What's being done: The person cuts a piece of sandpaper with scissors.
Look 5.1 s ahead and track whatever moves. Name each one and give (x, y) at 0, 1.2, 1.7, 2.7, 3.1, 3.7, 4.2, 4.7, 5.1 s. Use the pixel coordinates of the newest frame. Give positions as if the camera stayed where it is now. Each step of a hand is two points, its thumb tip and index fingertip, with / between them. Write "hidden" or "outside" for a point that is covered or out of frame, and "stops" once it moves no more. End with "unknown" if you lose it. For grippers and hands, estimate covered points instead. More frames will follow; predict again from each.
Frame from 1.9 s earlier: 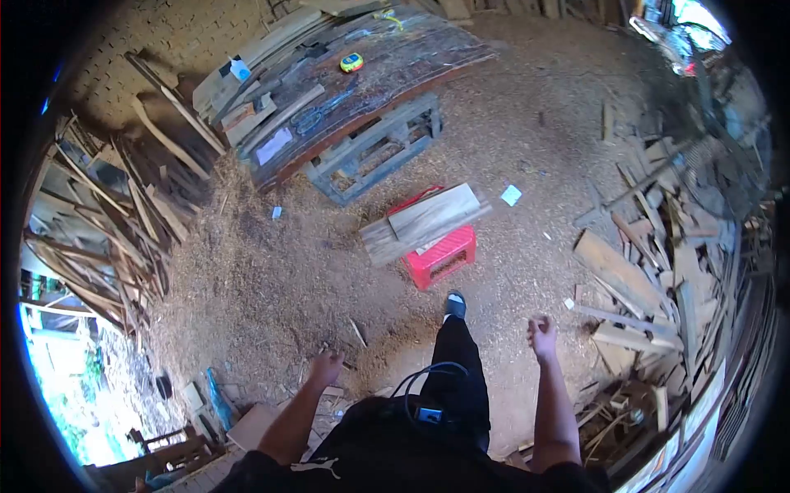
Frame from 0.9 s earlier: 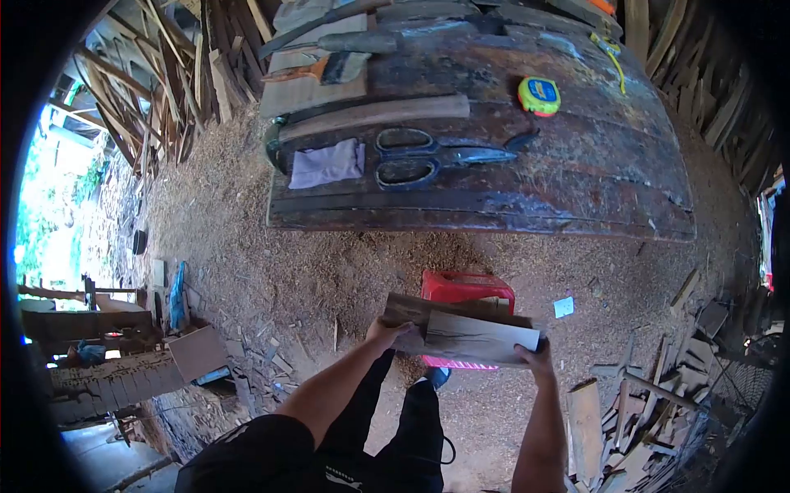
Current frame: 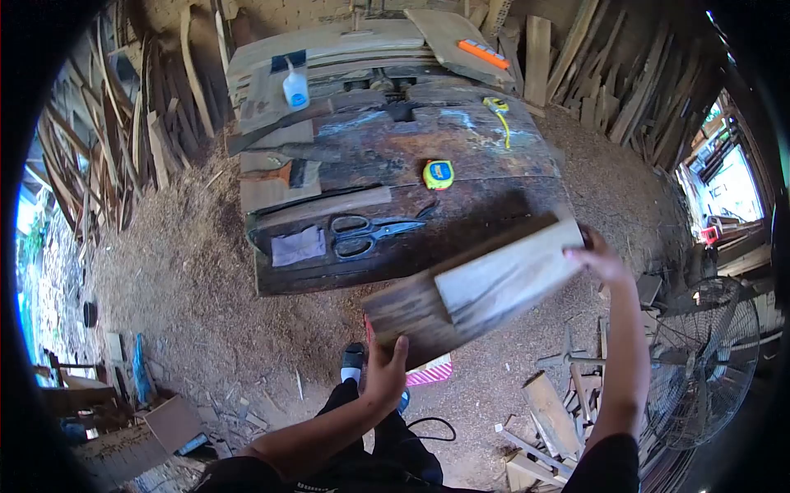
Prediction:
long dark wooden board: (451, 302) (499, 235) (488, 269) (488, 269) (488, 269) (488, 269) (488, 269) (488, 269) hidden
short wooden board: (509, 274) (468, 156) (468, 156) (468, 156) (468, 156) (468, 156) hidden hidden hidden
red plastic stool: (428, 369) (428, 369) (433, 330) (478, 386) (443, 388) (457, 370) (482, 377) (484, 367) (467, 381)
pale square wood block: hidden (422, 343) (422, 343) (419, 394) (408, 384) (400, 343) stops
left hand: (402, 339)/(397, 327) (355, 388)/(351, 380) (393, 360)/(372, 349) (435, 402)/(415, 378) (420, 403)/(402, 381) (409, 381)/(400, 375) (437, 369)/(436, 362) (377, 348)/(373, 339) (388, 342)/(387, 333)
right hand: (569, 256)/(572, 229) (480, 222)/(482, 204) (467, 438)/(463, 432) (437, 404)/(445, 389) (439, 396)/(427, 387) (432, 403)/(436, 400) (498, 391)/(503, 391) (494, 376)/(508, 376) (493, 381)/(504, 382)

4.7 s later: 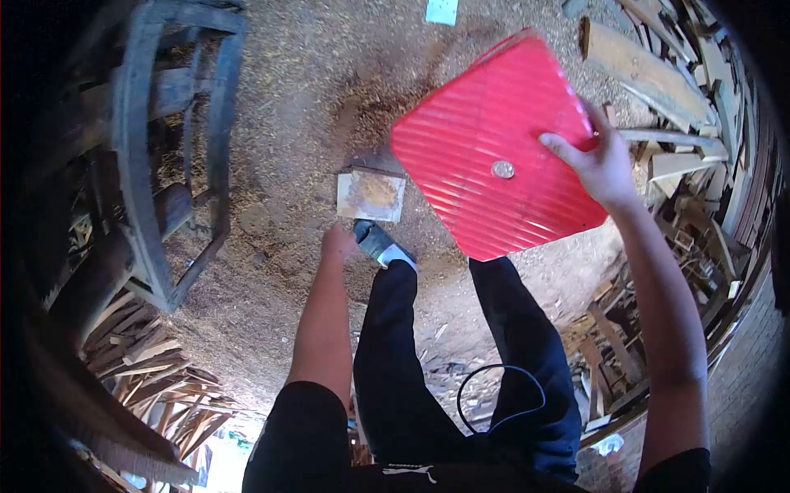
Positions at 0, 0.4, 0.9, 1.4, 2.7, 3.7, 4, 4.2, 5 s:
red plastic stool: (500, 154) (504, 166) (525, 163) (535, 167) (631, 281) (618, 281) (611, 286) (603, 267) (603, 267)
pale square wood block: (370, 195) (372, 193) (383, 190) (400, 203) hidden hidden hidden hidden hidden
left hand: (353, 234)/(339, 227) (360, 196)/(350, 187) (370, 192)/(345, 181) (389, 195)/(365, 184) unknown
right hand: (548, 139)/(575, 100) (553, 143)/(576, 117) (567, 140)/(591, 118) (566, 155)/(587, 135) (663, 359)/(674, 343) (648, 355)/(644, 348) (614, 342)/(617, 335) (623, 340)/(627, 327) unknown

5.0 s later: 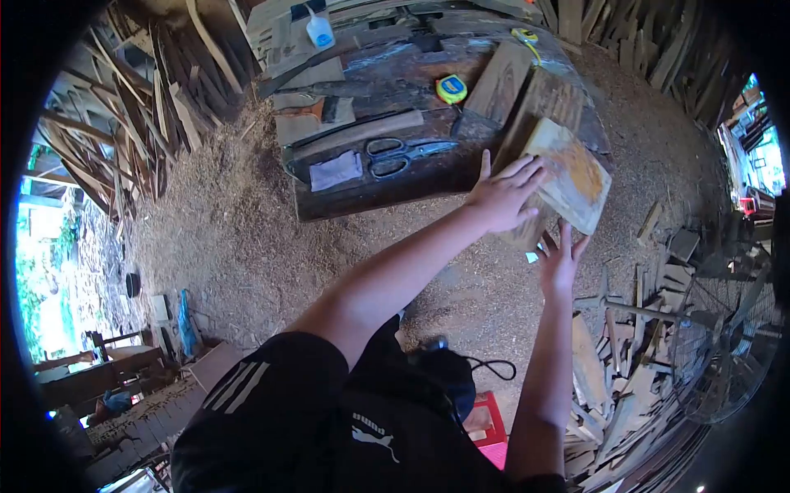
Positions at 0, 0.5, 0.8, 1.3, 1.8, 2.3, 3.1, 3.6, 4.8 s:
pale square wood block: (568, 174) (562, 121) stops
black-handled scissors: (405, 154) (405, 154) (406, 152) (456, 160) (487, 231) (491, 262) (453, 228) (436, 205) (452, 229)
wooden-handled chisel: (331, 89) (331, 89) (331, 89) (331, 89) (331, 89) (331, 89) (331, 89) (331, 89) (348, 97)
worn orange-handled paintbrush: (316, 110) (316, 110) (316, 110) (316, 110) (316, 110) (316, 110) (316, 110) (323, 113) (355, 118)
small lilac cloth: (336, 170) (336, 170) (336, 170) (336, 170) (331, 163) (329, 163) (324, 155) (321, 149) (321, 149)
left hand: (535, 209)/(541, 168) (386, 185)/(375, 153) (400, 170)/(388, 139) (400, 186)/(395, 141) (348, 206)/(352, 176) (359, 201)/(363, 171) (348, 159)/(349, 128) (328, 143)/(329, 123) (320, 114)/(319, 102)
right hand: (567, 227)/(583, 229) (567, 147)/(592, 149) (573, 171)/(601, 163) (394, 145)/(415, 128) (455, 206)/(463, 190) (464, 240)/(470, 228) (415, 219)/(419, 210) (396, 199)/(401, 192) (416, 218)/(421, 211)

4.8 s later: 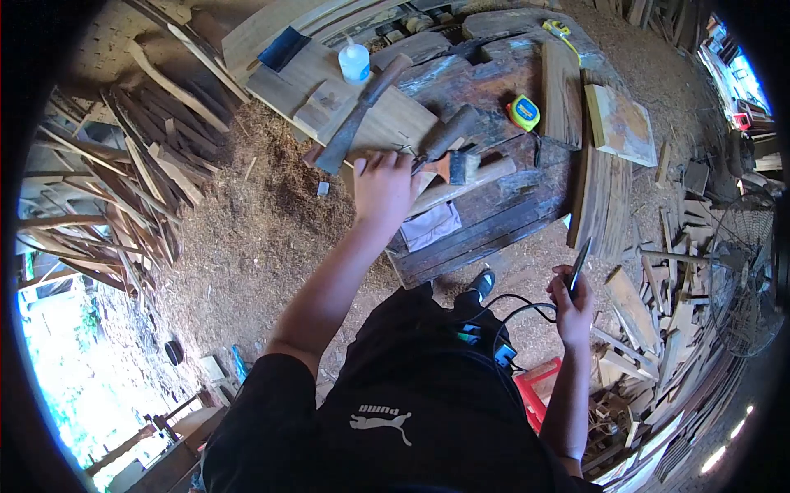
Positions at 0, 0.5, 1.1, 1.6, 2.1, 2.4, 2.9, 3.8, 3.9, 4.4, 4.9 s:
black-handled scissors: (575, 274) (577, 283) (580, 282) (580, 286) (586, 287) (620, 291) (632, 282) (584, 403) (576, 424) outside outside
wooden-handled chisel: (434, 145) (439, 146) (504, 119) (519, 128) (532, 129) (556, 139) (575, 278) (573, 369) (565, 387) (512, 466) outside
worn orange-handled paintbrush: (444, 168) (449, 165) hidden hidden hidden hidden (510, 171) (510, 171) (510, 171) hidden hidden
small lilac cloth: (431, 226) (431, 226) (431, 226) (431, 226) (431, 226) (431, 226) (431, 226) (455, 238) (477, 279) (507, 413) hidden
left hand: (415, 176)/(408, 161) (419, 174)/(414, 157) (480, 137)/(480, 126) (513, 143)/(500, 135) (542, 147)/(542, 155) (572, 167)/(560, 168) (545, 295)/(547, 282) (433, 254)/(429, 249) (444, 276)/(441, 273) (516, 424)/(529, 406) outside/(530, 492)
right hand: (557, 280)/(556, 270) (560, 286)/(558, 277) (564, 291)/(563, 281) (565, 297)/(564, 289) (571, 299)/(569, 292) (599, 288)/(600, 281) (605, 285)/(618, 262) (605, 400)/(600, 391) (593, 423)/(591, 413) outside outside

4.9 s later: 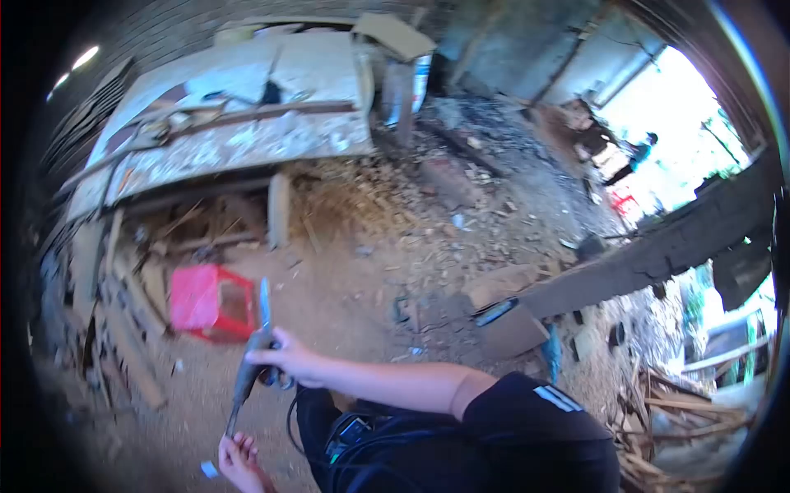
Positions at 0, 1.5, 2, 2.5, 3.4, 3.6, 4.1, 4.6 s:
black-handled scissors: (268, 339) (269, 134) (259, 130) (233, 131) (190, 76) (183, 78) (165, 58) (148, 38)
wooden-handled chisel: (244, 380) (240, 125) stops
maroon sandpaper sheet: (167, 96) (167, 96) (167, 96) (167, 96) (167, 96) (129, 95) (129, 103) (110, 63)
left hand: (225, 441)/(227, 432) (184, 256)/(186, 260) (191, 255)/(203, 266) (158, 290)/(170, 305) (123, 292)/(125, 301) (131, 264)/(133, 274) (140, 254)/(144, 262) (145, 260)/(149, 262)
right hand: (251, 354)/(255, 339) (258, 135)/(265, 134) (252, 129)/(255, 132) (227, 134)/(228, 132) (182, 88)/(188, 81) (175, 92)/(186, 81) (177, 92)/(182, 89) (146, 49)/(147, 43)

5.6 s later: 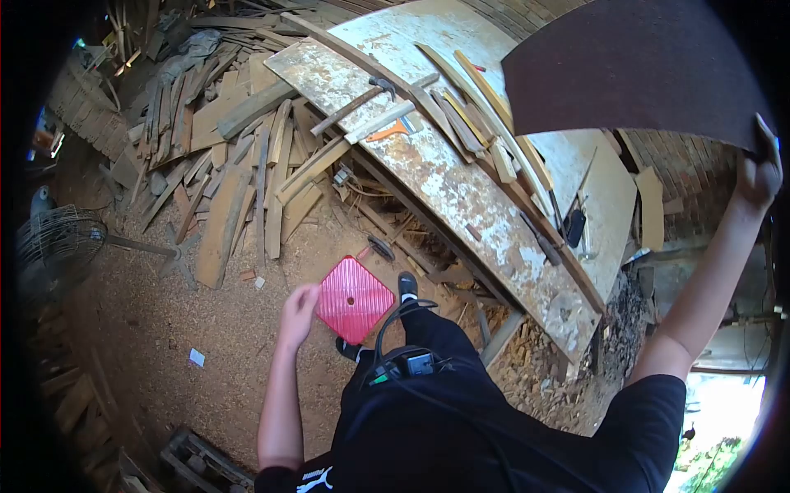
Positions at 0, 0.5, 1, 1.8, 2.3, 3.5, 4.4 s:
black-handled scissors: (640, 172) (663, 294) (614, 308) (474, 337) (475, 332) (466, 317) (468, 313)
maroon sandpaper sheet: (636, 74) (545, 218) (524, 276) (502, 281) stops
left hand: (314, 290)/(319, 290) (413, 230)/(421, 222) (442, 290)/(439, 277) (462, 282)/(457, 279) (462, 282)/(449, 274) (462, 288)/(455, 281) (461, 293)/(457, 288)

